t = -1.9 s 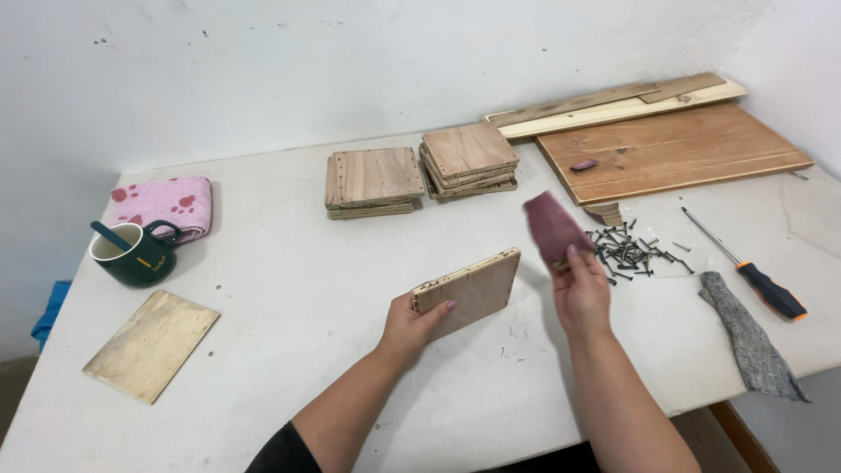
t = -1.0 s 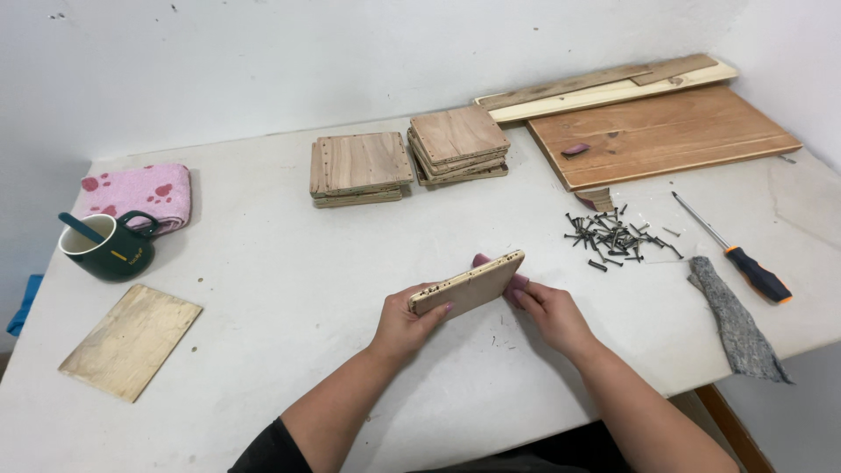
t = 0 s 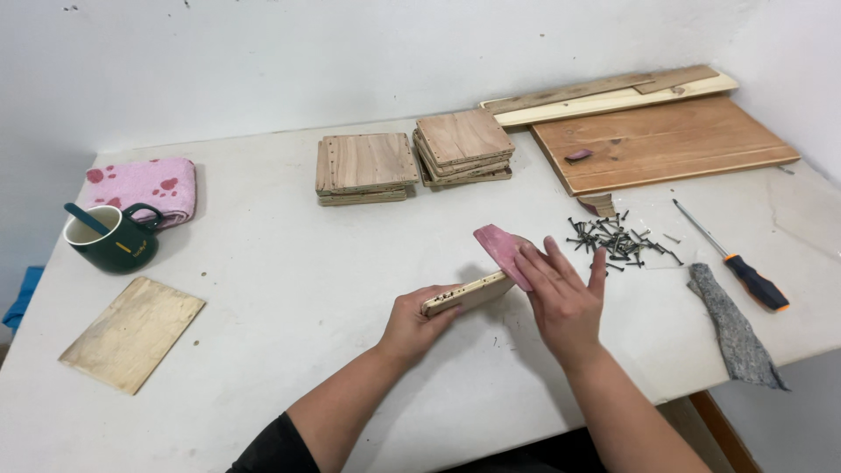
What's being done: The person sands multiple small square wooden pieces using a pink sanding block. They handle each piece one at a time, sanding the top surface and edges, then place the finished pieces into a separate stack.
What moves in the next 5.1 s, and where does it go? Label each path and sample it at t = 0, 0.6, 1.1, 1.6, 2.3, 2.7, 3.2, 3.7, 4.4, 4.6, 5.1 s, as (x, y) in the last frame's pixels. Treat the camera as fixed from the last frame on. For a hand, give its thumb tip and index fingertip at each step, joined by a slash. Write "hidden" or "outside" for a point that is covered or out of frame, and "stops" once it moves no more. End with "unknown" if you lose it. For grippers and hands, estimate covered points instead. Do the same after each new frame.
pink sandpaper piece: (506, 254) (464, 275) (547, 249) (495, 237) (514, 261) (472, 257) (430, 281) (501, 238) (457, 256) (428, 286) (422, 318)
square plywood piece with edge holes: (470, 294) (478, 289) (475, 268) (459, 280) (458, 277) (452, 291) (471, 274) (439, 275) (436, 284) (443, 281) (453, 291)
left hand: (464, 310)/(465, 298) (459, 312)/(462, 298) (460, 287)/(460, 271) (454, 299)/(449, 282) (448, 298)/(445, 283) (456, 304)/(458, 289) (446, 304)/(446, 304) (415, 252)/(420, 248) (395, 252)/(407, 261) (400, 252)/(410, 266) (411, 257)/(420, 273)
right hand: (520, 280)/(514, 254) (485, 304)/(472, 281) (550, 261)/(545, 256) (514, 242)/(506, 231) (522, 281)/(511, 282) (484, 288)/(477, 261) (445, 316)/(434, 288) (515, 252)/(512, 235) (460, 286)/(448, 264) (435, 316)/(424, 297) (444, 351)/(416, 329)

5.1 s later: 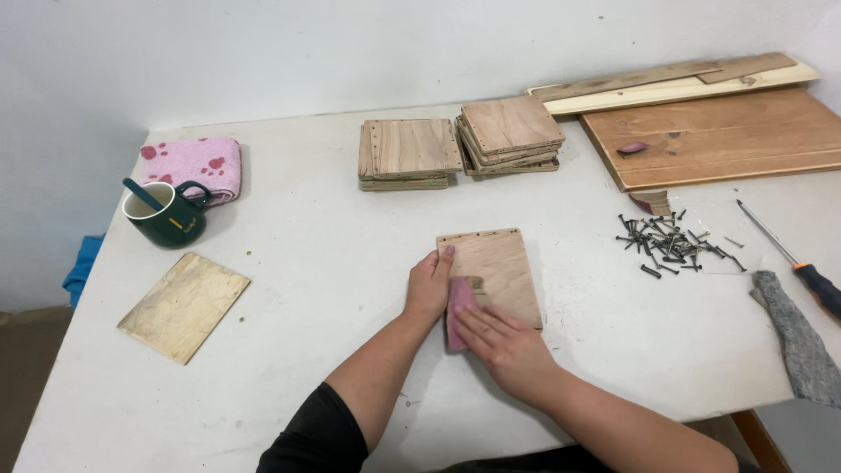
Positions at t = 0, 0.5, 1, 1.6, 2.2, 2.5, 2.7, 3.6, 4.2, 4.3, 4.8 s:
pink sandpaper piece: (460, 310) (507, 252) (473, 292) (585, 237) (610, 273) (620, 277) stops
square plywood piece with edge holes: (489, 284) (488, 290) (491, 290) (475, 272) (457, 243) (510, 254) (470, 257) (323, 280) stops
square plywood piece with edge holes: (410, 146) (410, 146) (410, 146) (410, 146) (410, 146) (410, 146) (410, 146) (410, 146) (387, 147) (390, 145) (422, 149)
left hand: (450, 247)/(458, 264) (451, 248)/(455, 269) (455, 245)/(458, 268) (419, 241)/(431, 254) (400, 222)/(414, 228) (468, 264)/(469, 261) (429, 260)/(427, 251) (356, 179)/(333, 182) (371, 146)/(339, 149) (370, 137)/(333, 139) (382, 157)/(382, 162)
right hand: (480, 345)/(454, 320) (503, 277)/(498, 256) (474, 327)/(462, 304) (595, 261)/(586, 238) (604, 304)/(602, 280) (558, 282)/(547, 262) (533, 279)/(519, 260) (446, 191)/(463, 164) (414, 181)/(423, 158) (418, 189)/(424, 162) (448, 216)/(449, 192)

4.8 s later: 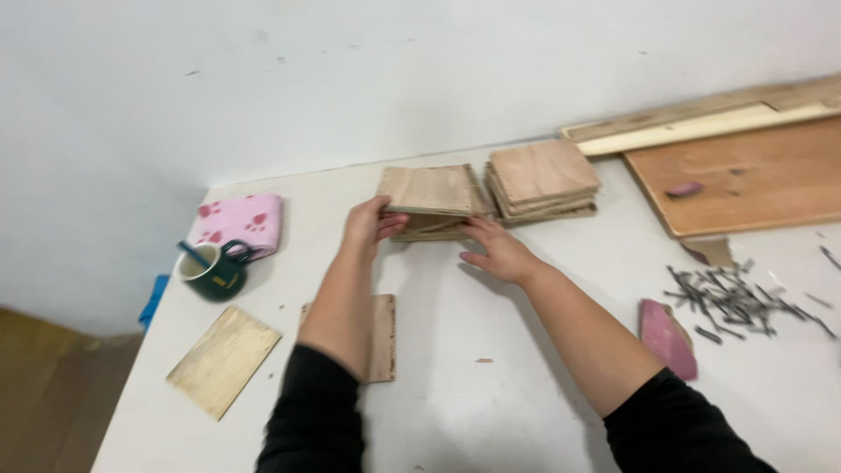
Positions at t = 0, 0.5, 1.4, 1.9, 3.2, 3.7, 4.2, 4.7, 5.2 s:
pink sandpaper piece: (666, 339) (636, 330) (505, 317) hidden (516, 307) (474, 314) (468, 389) (497, 368) (514, 327)
square plywood piece with edge holes: (428, 191) (486, 318) (495, 345) (502, 337) (502, 339) (501, 334) (501, 337) stops
left hand: (390, 198)/(392, 201) (454, 358)/(459, 350) (502, 392)/(494, 370) (501, 397)/(494, 371) (504, 387)/(496, 361) (502, 385)/(493, 360) (490, 396)/(500, 363) (504, 392)/(492, 365) (499, 390)/(492, 365)
right hand: (459, 255)/(459, 229) (623, 339)/(626, 299) (514, 331)/(505, 301) (471, 402)/(460, 342) (513, 337)/(526, 289) (484, 342)/(487, 291) (472, 420)/(461, 358) (486, 387)/(513, 366) (503, 345)/(524, 294)

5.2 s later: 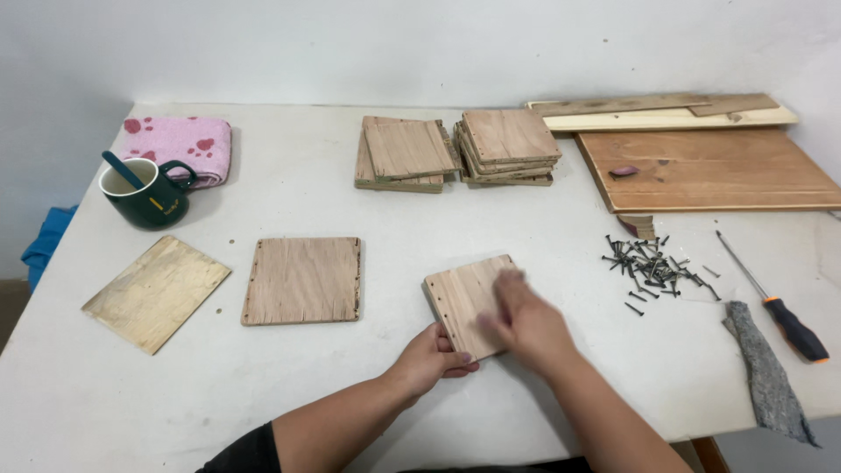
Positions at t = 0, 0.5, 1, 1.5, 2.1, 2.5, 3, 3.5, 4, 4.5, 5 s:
pink sandpaper piece: (506, 289) (510, 310) (518, 294) (539, 299) (551, 307) (508, 335) (506, 330) (530, 339) (535, 336) (542, 343) (596, 333)
square plywood piece with edge holes: (478, 307) (481, 311) (482, 309) (504, 316) (523, 318) (531, 324) (532, 324) (530, 328) (533, 326) (523, 328) (555, 339)
left hand: (471, 356)/(464, 334) (466, 357)/(464, 337) (466, 358)/(464, 334) (482, 355)/(482, 336) (498, 358)/(500, 340) (499, 365)/(503, 340) (500, 367)/(499, 346) (494, 370)/(495, 348) (495, 379)/(493, 352) (496, 365)/(499, 338) (535, 387)/(533, 362)
right hand: (480, 313)/(503, 269) (493, 330)/(514, 281) (502, 315)/(513, 278) (521, 320)/(534, 280) (529, 334)/(553, 278) (499, 389)/(494, 325) (494, 391)/(492, 320) (515, 398)/(520, 321) (519, 393)/(524, 320) (517, 390)/(535, 324) (563, 359)/(586, 323)

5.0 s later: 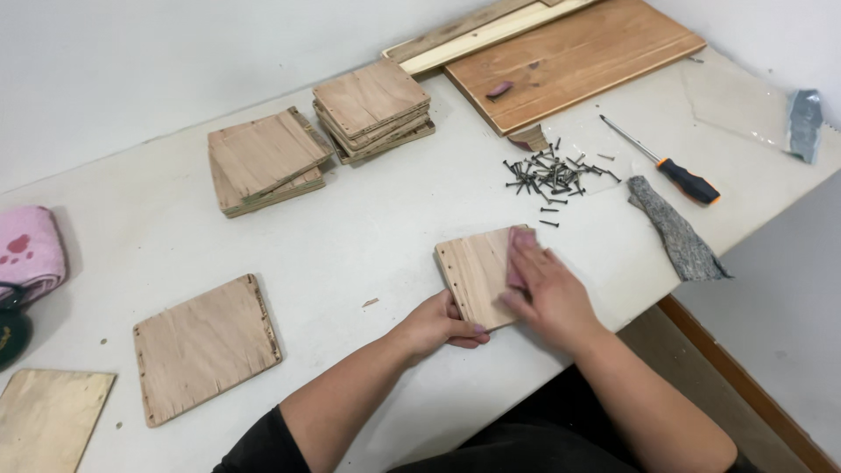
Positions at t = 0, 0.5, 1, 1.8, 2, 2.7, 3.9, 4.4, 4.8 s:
pink sandpaper piece: (520, 256) (524, 239) (591, 257) (508, 238) (482, 270) (513, 237) (501, 300) (525, 242) (500, 262)
square plywood piece with edge holes: (488, 277) (493, 268) (521, 253) (506, 264) (506, 262) (506, 267) (510, 261) (507, 266) (515, 256)
left hand: (484, 332)/(478, 306) (483, 320)/(476, 297) (486, 313)/(479, 279) (489, 305)/(482, 270) (486, 308)/(486, 274) (488, 314)/(488, 286) (484, 305)/(488, 279) (467, 251)/(488, 263) (465, 251)/(487, 267)
right hand: (499, 295)/(510, 250) (493, 281)/(510, 228) (554, 268)/(568, 239) (517, 266)/(506, 245) (507, 295)/(483, 275) (514, 259)/(507, 225) (517, 331)/(503, 305) (526, 282)/(515, 256) (516, 284)/(493, 252)

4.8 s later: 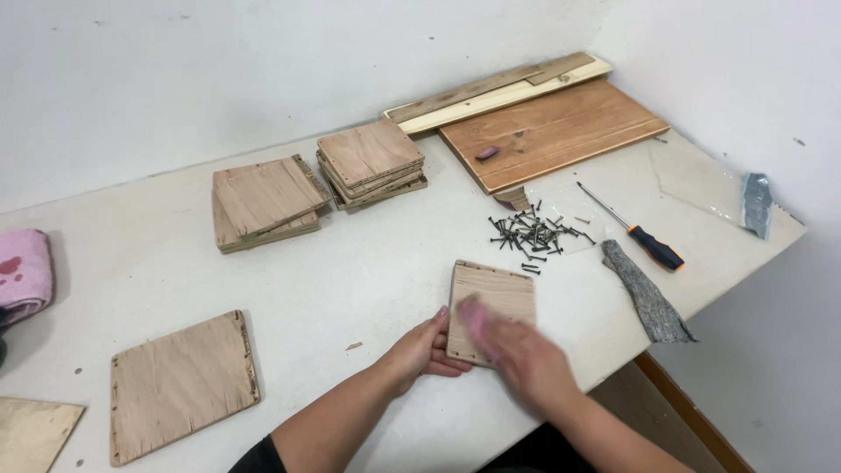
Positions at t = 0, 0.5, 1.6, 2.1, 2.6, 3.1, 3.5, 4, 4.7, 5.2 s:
pink sandpaper piece: (477, 321) (534, 292) (479, 340) (496, 353) (540, 317) (528, 323) (526, 334) (521, 341) (512, 313) (409, 329)
square plywood piece with edge holes: (491, 315) (495, 316) (494, 311) (476, 306) (199, 364) (161, 398) stops
square plywood piece with edge holes: (271, 194) (271, 194) (271, 194) (271, 194) (271, 194) (271, 194) (269, 193) (283, 192) (327, 225) (425, 301)
left hand: (445, 307)/(466, 325) (444, 308)/(467, 327) (444, 307)/(462, 325) (460, 324)/(461, 336) (172, 394)/(189, 393) (208, 312)/(172, 311) (297, 206)/(219, 187) (310, 214)/(239, 194) (293, 242)/(291, 245) (419, 361)/(423, 329)
right hand: (492, 342)/(471, 310) (533, 318)/(531, 296) (498, 371)/(495, 349) (520, 356)/(516, 364) (559, 320)/(553, 310) (537, 334)/(547, 320) (546, 336)/(547, 330) (543, 339)/(543, 331) (536, 321)/(525, 308) (423, 361)/(405, 342)

